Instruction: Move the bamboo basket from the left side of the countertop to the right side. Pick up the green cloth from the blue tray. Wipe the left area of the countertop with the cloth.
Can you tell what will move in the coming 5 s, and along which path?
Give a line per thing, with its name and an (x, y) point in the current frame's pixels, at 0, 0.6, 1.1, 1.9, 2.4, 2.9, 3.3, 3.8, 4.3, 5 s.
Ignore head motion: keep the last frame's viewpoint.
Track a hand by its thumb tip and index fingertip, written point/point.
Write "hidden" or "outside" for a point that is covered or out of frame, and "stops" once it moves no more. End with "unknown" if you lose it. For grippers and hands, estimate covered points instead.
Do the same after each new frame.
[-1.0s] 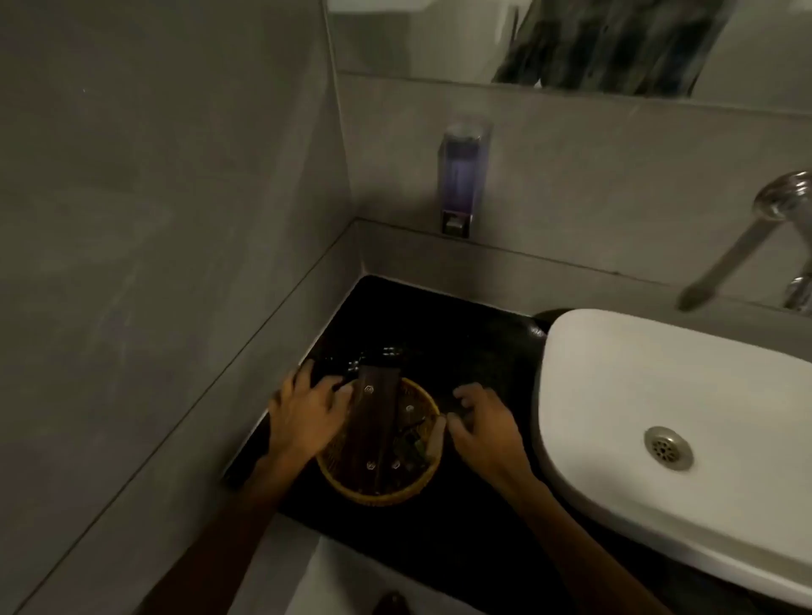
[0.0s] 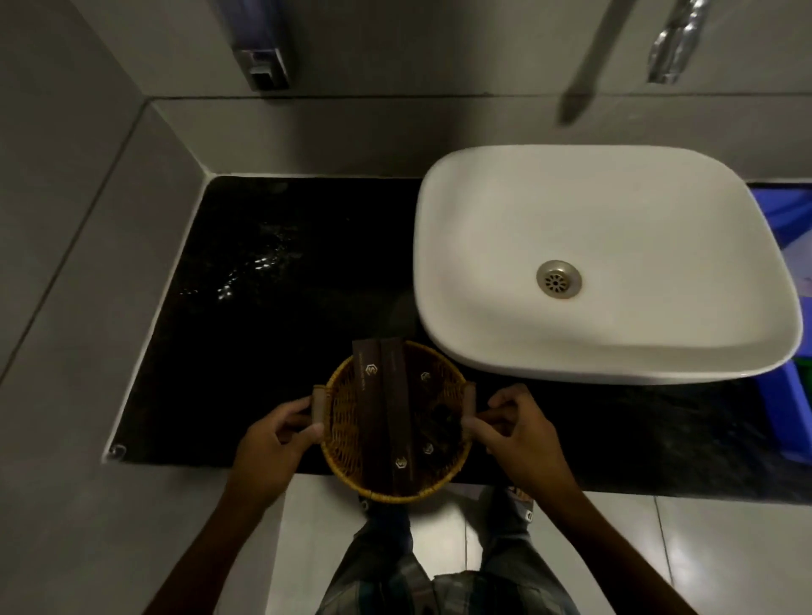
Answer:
round bamboo basket: (395, 421) (396, 403) (396, 403) (396, 403) (396, 403) (396, 403) (396, 403) (396, 403) (396, 403) (396, 422)
folded green cloth: (804, 378) (804, 378) outside (323, 345) (260, 331) (331, 242) (222, 292) (339, 188) (348, 246) (337, 250)
left hand: (316, 436)/(306, 403) outside outside (265, 357)/(238, 326) (177, 366)/(180, 351) (204, 371)/(192, 353) (202, 371)/(189, 352) (217, 351)/(205, 329) (202, 372)/(189, 353) (257, 373)/(258, 350)
right hand: (465, 424)/(486, 407) outside outside (310, 346)/(317, 314) (213, 360)/(225, 318) (282, 256)/(298, 220) (200, 316)/(194, 289) (303, 201)/(318, 177) (309, 262)/(326, 237) (433, 406)/(432, 379)

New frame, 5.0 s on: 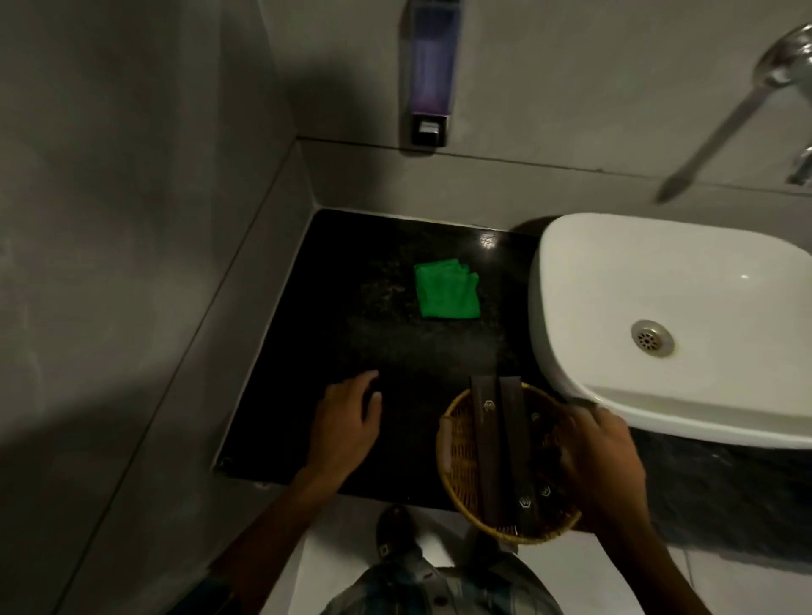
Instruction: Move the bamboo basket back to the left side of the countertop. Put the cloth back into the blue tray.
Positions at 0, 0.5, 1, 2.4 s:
round bamboo basket: (510, 462) (443, 419) (391, 388) hidden
folded green cloth: (448, 290) (448, 290) (448, 290) outside
left hand: (377, 399)/(375, 376) (377, 388)/(370, 360) (389, 302)/(381, 286) outside
right hand: (560, 448)/(558, 421) (507, 413)/(509, 388) (468, 382)/(477, 358) outside

